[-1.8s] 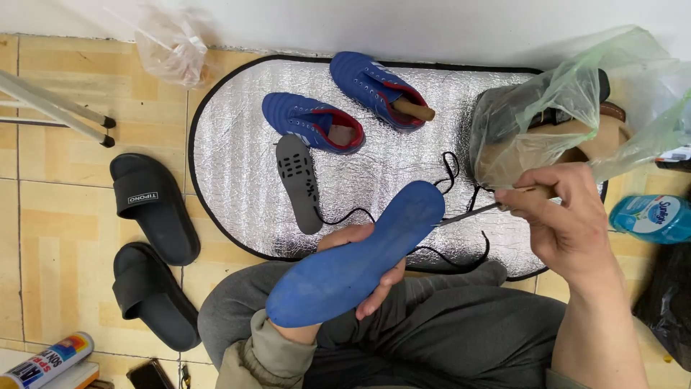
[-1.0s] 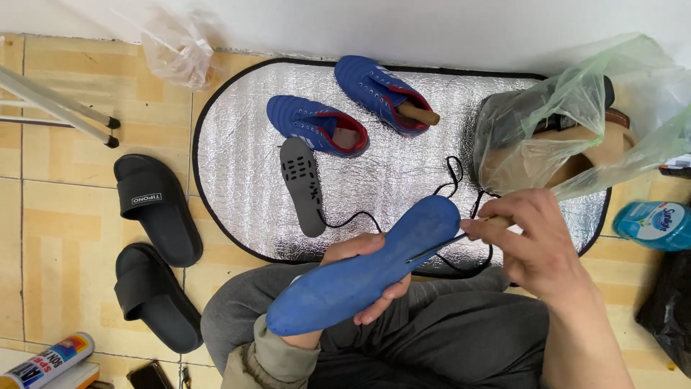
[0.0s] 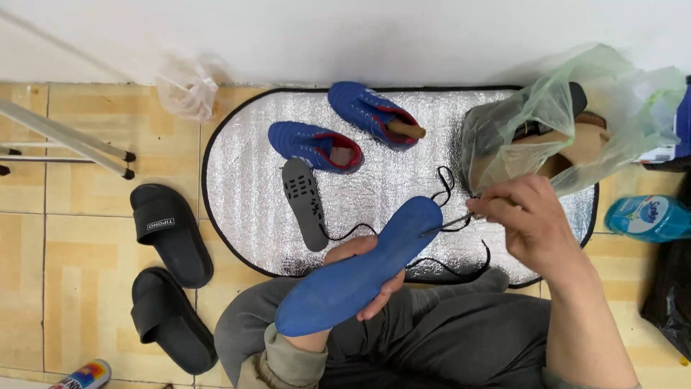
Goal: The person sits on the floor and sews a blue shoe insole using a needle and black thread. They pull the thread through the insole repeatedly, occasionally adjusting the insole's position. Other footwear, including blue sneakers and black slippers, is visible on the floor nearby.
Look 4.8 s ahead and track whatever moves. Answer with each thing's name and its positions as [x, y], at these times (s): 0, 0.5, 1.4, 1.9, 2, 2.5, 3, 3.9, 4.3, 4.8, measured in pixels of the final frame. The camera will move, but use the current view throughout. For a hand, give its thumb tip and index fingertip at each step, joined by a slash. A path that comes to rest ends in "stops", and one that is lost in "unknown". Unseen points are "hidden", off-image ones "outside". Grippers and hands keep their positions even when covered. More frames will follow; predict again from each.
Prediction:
wooden-handled awl: [475, 214] [469, 217] [455, 234] [476, 210] [474, 211] [447, 231] [449, 223] [451, 222] [456, 218] [458, 214]
left hand: [368, 238]/[391, 273] [369, 234]/[389, 272] [368, 235]/[394, 271] [364, 243]/[411, 226] [362, 242]/[408, 232] [362, 235]/[407, 242] [371, 231]/[402, 247] stops
right hand: [502, 215]/[472, 204] [494, 216]/[470, 209] [475, 250]/[453, 226] [491, 209]/[475, 201] [489, 214]/[467, 202] [465, 237]/[444, 225] [467, 220]/[446, 215] [471, 221]/[446, 213] [478, 216]/[453, 210] [482, 214]/[453, 204]

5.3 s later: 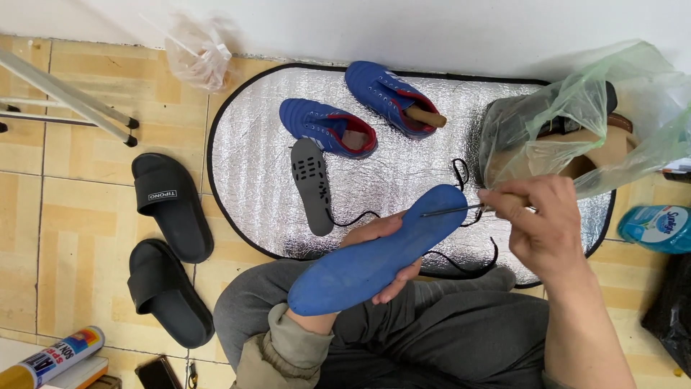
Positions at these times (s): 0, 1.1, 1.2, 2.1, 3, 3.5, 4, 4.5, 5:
blue insole: [380, 258] [385, 256] [384, 252] [387, 215] [400, 294] [428, 348] [417, 304] [482, 315] [512, 305]
wooden-handled awl: [486, 205] [484, 206] [462, 224] [433, 264] [438, 345] [567, 274] [519, 219] [580, 219] [616, 213]
left hand: [390, 217]/[428, 234] [394, 213]/[438, 208] [392, 209]/[437, 201] [366, 205]/[407, 187] [370, 269]/[443, 284] [406, 326]/[471, 319] [397, 290]/[467, 263] [464, 288]/[531, 281] [493, 275]/[564, 264]
right hand: [508, 207]/[484, 195] [505, 207]/[484, 197] [483, 236]/[459, 216] [440, 278]/[444, 253] [443, 357]/[448, 342] [629, 274]/[589, 253] [585, 219]/[516, 207] [620, 213]/[578, 218] [644, 205]/[622, 206]

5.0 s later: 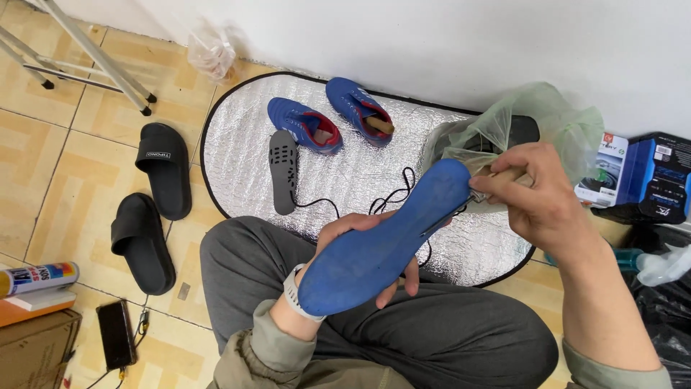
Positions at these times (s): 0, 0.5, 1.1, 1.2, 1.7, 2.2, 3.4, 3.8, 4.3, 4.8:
blue insole: [387, 245] [391, 235] [366, 234] [366, 232] [377, 235] [381, 236] [390, 232] stops
wooden-handled awl: [478, 193] [482, 209] [438, 220] [455, 212] [465, 218] [467, 221] [448, 229] [435, 238] [430, 239] [428, 237]
left hand: [373, 219]/[430, 222] [380, 210]/[427, 232] [361, 211]/[405, 226] [358, 209]/[402, 226] [370, 212]/[408, 234] [375, 213]/[421, 225] [384, 210]/[429, 217] [385, 202]/[432, 211] [387, 216]/[421, 213] [387, 212]/[426, 209]
right hand: [501, 192]/[476, 185] [506, 213]/[483, 199] [454, 225]/[435, 213] [480, 218]/[456, 201] [479, 223]/[463, 207] [482, 229]/[469, 209] [460, 235]/[446, 220] [445, 243]/[435, 229] [439, 262]/[426, 231] [436, 237]/[426, 225]

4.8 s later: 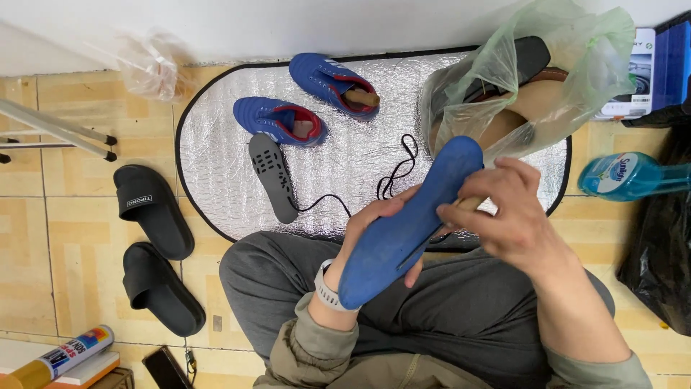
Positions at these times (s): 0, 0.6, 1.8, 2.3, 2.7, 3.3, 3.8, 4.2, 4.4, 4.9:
blue insole: [408, 227] [401, 228] [401, 237] [400, 242] [401, 245] [399, 253] [401, 246] [374, 206] [337, 223] [347, 280]
wooden-handled awl: [448, 221] [464, 194] [472, 190] [460, 200] [477, 192] [466, 202] [532, 168] [457, 207] [424, 252] [449, 192]
left hand: [394, 207]/[437, 190] [391, 201]/[439, 178] [390, 216]/[428, 195] [395, 211]/[453, 199] [394, 212]/[450, 205] [397, 218]/[456, 207] [396, 217]/[437, 203] [286, 180]/[375, 179] [337, 237]/[345, 192] [300, 235]/[386, 252]
right hand: [457, 219]/[442, 209] [481, 171]/[456, 188] [486, 185]/[467, 179] [472, 198]/[454, 190] [488, 188]/[473, 182] [476, 195]/[461, 191] [538, 175]/[526, 158] [474, 209]/[454, 209] [433, 260]/[418, 242] [465, 178]/[442, 181]

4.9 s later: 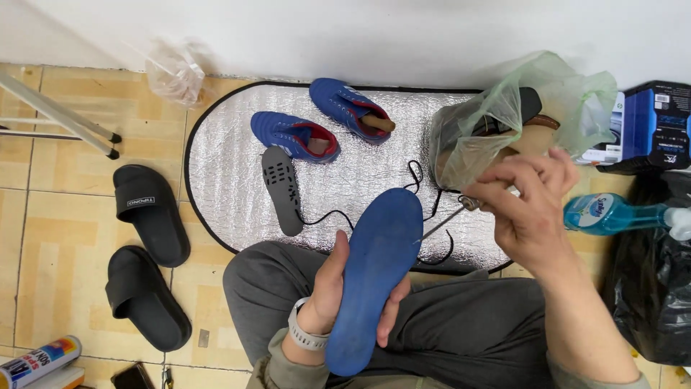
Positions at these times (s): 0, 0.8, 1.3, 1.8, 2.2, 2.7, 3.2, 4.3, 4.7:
blue insole: [375, 276] [385, 287] [383, 295] [389, 290] [379, 266] [391, 253] [385, 246] [385, 256] [384, 277]
wooden-handled awl: [470, 202] [464, 230] [500, 222] [479, 222] [488, 218] [412, 286] [405, 289] [441, 260] [445, 223]
left hand: [334, 231]/[411, 252] [356, 237]/[426, 269] [357, 241]/[425, 281] [368, 240]/[432, 274] [335, 238]/[407, 252] [359, 268]/[413, 258] [357, 269]/[413, 257] [347, 234]/[405, 245] [358, 216]/[412, 263]
right hand: [484, 191]/[465, 192] [475, 203]/[457, 216] [495, 201]/[495, 214] [490, 202]/[472, 211] [497, 225]/[496, 207] [410, 297]/[426, 283] [405, 298]/[415, 288] [443, 269]/[451, 252] [449, 210]/[441, 220]

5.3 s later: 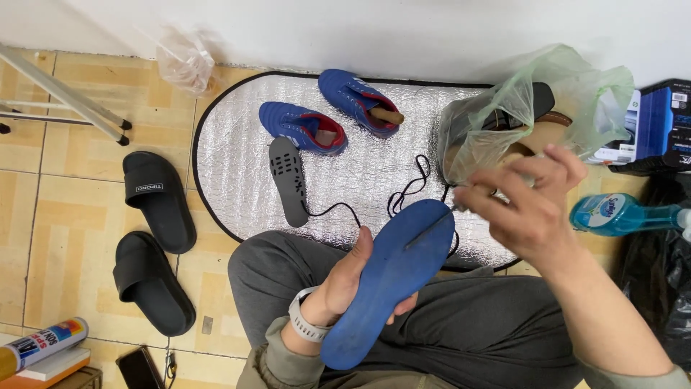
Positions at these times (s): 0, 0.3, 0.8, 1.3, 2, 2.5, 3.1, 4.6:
blue insole: [390, 279] [393, 285] [389, 278] [400, 271] [398, 269] [400, 271] [402, 269] [505, 149]
wooden-handled awl: [459, 206] [443, 220] [519, 187] [473, 234] [443, 260] [446, 261] [450, 248] [498, 203]
left hand: [355, 228]/[426, 250] [358, 229]/[427, 261] [354, 234]/[422, 263] [367, 243]/[429, 261] [350, 232]/[425, 255] [357, 236]/[427, 258] [359, 234]/[429, 258] [530, 159]/[532, 163]
right hand: [459, 184]/[456, 190] [454, 197]/[437, 208] [527, 189]/[530, 173] [476, 241]/[484, 225] [450, 270]/[455, 252] [450, 267]/[458, 252] [458, 253]/[464, 238] [542, 150]/[541, 156]

